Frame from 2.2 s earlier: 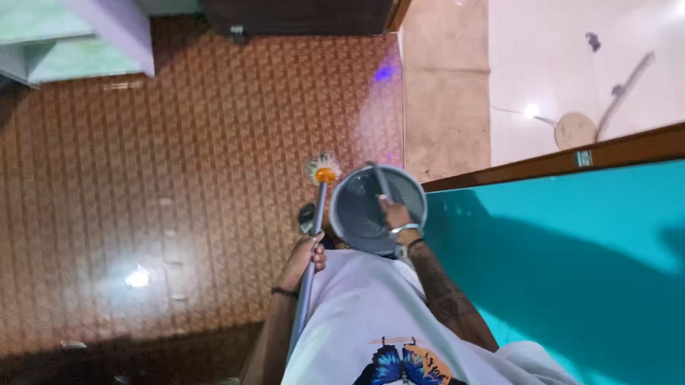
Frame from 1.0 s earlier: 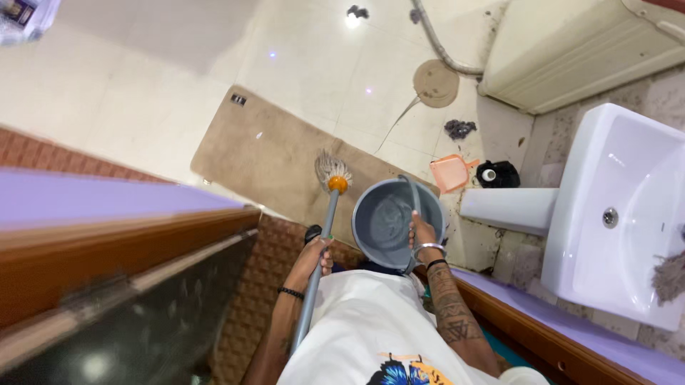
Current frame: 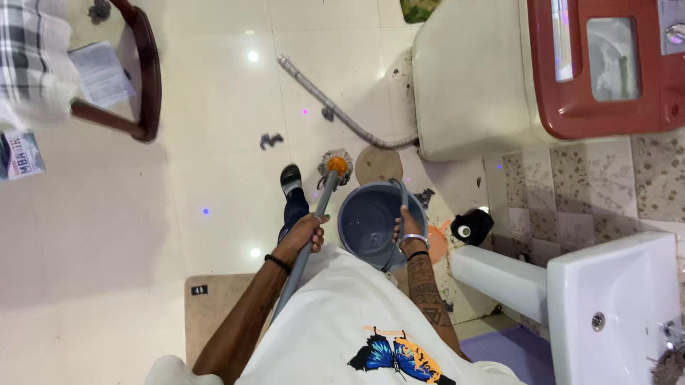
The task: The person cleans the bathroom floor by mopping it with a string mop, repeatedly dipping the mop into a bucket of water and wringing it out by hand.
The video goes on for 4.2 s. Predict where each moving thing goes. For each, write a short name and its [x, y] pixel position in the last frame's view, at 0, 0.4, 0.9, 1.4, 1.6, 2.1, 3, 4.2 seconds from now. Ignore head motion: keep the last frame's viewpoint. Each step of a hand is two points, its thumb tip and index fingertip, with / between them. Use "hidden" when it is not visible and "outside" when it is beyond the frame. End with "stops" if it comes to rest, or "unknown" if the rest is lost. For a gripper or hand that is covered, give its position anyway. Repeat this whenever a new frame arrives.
string mop with grey handle: [322, 203] [323, 95] outside outside outside outside outside outside
grey plastic bucket: [381, 225] [385, 155] [380, 56] [399, 2] outside outside outside outside
left hand: [328, 217]/[320, 221] [323, 111]/[317, 115] outside/[332, 0] outside outside outside outside outside
right hand: [401, 207]/[395, 222] [421, 150]/[409, 163] [392, 51]/[385, 67] outside/[400, 14] outside outside outside outside

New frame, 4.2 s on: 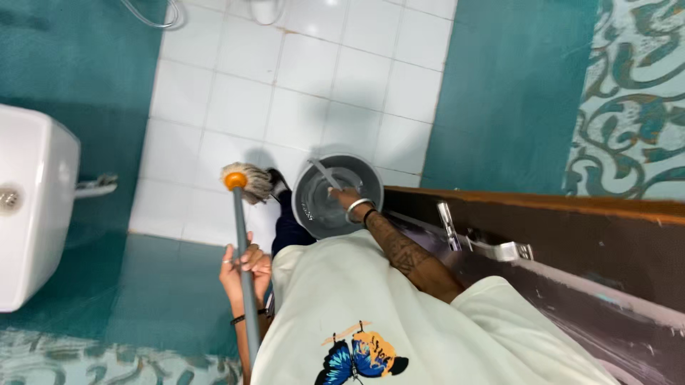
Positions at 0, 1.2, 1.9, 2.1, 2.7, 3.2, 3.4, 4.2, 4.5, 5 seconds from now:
string mop with grey handle: [241, 227] outside outside outside outside outside outside outside outside outside
grey plastic bucket: [337, 196] [358, 80] [382, 74] stops
left hand: [231, 246]/[249, 236] outside outside outside [329, 8]/outside outside outside outside outside outside
right hand: [327, 188]/[336, 194] [379, 37]/[378, 46] [386, 30]/[385, 44] [389, 41]/[392, 52] outside outside outside outside outside outside

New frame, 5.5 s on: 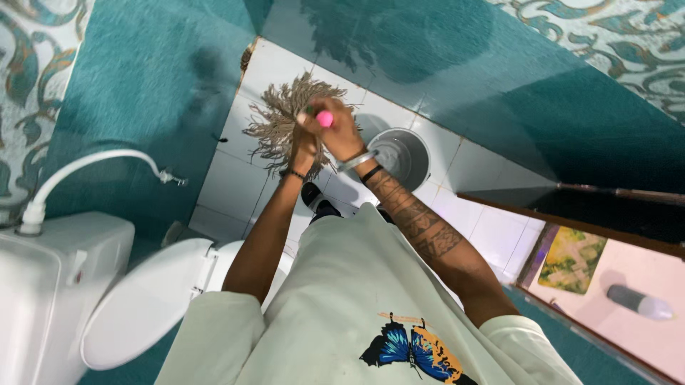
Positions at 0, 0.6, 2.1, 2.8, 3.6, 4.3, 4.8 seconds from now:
string mop with grey handle: [307, 118] [322, 152] [291, 96] [346, 109] [375, 127] [283, 208] [287, 188]
left hand: [314, 112]/[326, 114] [341, 187]/[342, 177] [338, 102]/[338, 96] [389, 117]/[387, 112] [429, 140]/[421, 135] [326, 188]/[320, 188] [336, 171]/[328, 164]
right hand: [300, 116]/[308, 98] [356, 238]/[348, 223] [381, 131]/[374, 112] [444, 146]/[448, 136] [489, 164]/[492, 149] [364, 178]/[362, 166] [400, 120]/[396, 119]

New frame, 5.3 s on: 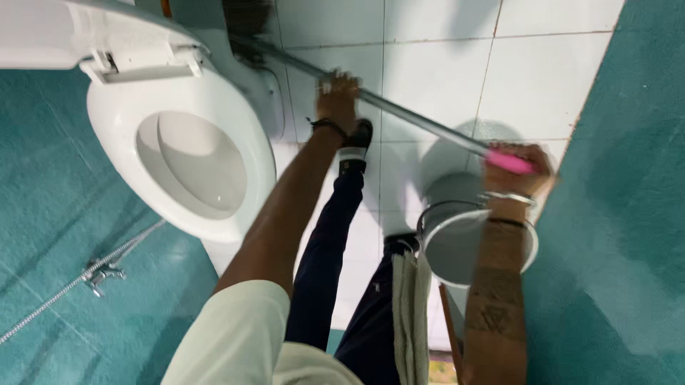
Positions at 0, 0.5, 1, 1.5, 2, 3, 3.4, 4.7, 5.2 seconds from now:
string mop with grey handle: [369, 97] [451, 156] [535, 246] [323, 274] [200, 264] [244, 346] outside outside outside
left hand: [354, 113]/[356, 80] [424, 144]/[432, 112] [576, 302]/[574, 292] [371, 313]/[370, 308] [245, 266]/[245, 254] [294, 341]/[292, 335] [220, 376]/[213, 366] outside/[213, 378] outside
right hand: [541, 149]/[527, 158] outside/[645, 286] outside [486, 378]/outside outside/[273, 375] outside/[317, 382] outside outside outside

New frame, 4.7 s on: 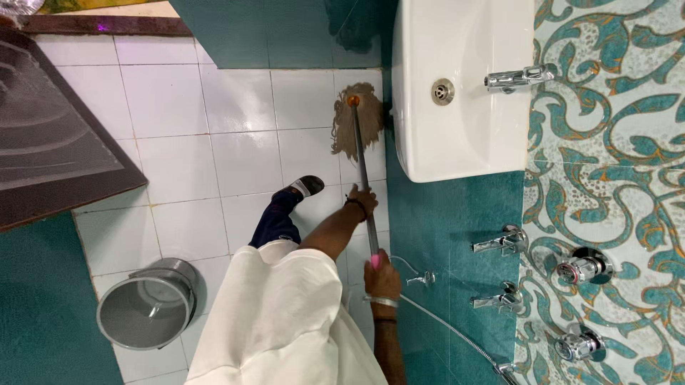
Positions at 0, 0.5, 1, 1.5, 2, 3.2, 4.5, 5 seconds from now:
string mop with grey handle: [363, 171] [272, 178] [328, 274] [296, 244] [100, 121] [103, 125] [225, 328] [174, 211]
left hand: [369, 213]/[376, 203] [308, 223]/[316, 204] [323, 320]/[332, 315] [309, 302]/[306, 296] [164, 162]/[161, 153] [148, 176]/[152, 171] [183, 354]/[197, 365] [188, 240]/[211, 236]
right hand: [366, 261]/[381, 248] [342, 281]/[342, 251] outside [306, 364]/[323, 357] [139, 208]/[145, 184] [157, 230]/[163, 204] outside [154, 325]/[177, 312]

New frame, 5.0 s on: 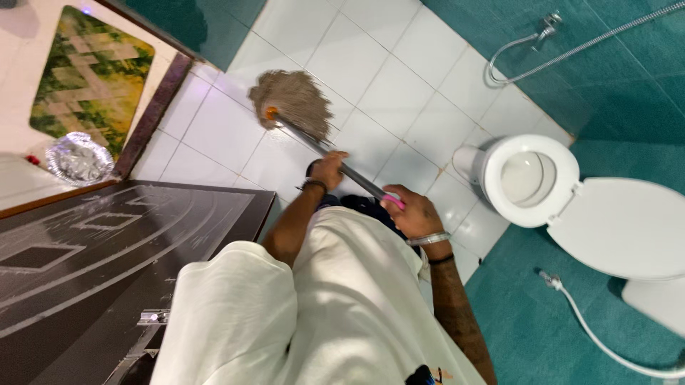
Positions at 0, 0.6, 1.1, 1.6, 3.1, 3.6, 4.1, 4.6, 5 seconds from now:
string mop with grey handle: [316, 145] [432, 188] [490, 255] [431, 226] [439, 212] [290, 132] [231, 94] [140, 139] [176, 85]
left hand: [342, 170]/[351, 152] [410, 230]/[415, 229] [434, 241]/[440, 251] [373, 185]/[375, 199] [415, 173]/[412, 173] [296, 70]/[286, 68] [274, 45]/[265, 51] [201, 117]/[183, 117] [248, 52]/[246, 48]
right hand: [386, 201]/[390, 186] [492, 299]/[504, 302] [495, 266]/[495, 271] [430, 227]/[423, 219] [420, 176]/[423, 177] [316, 32]/[323, 29] outside [187, 99]/[184, 107] [245, 0]/[248, 13]

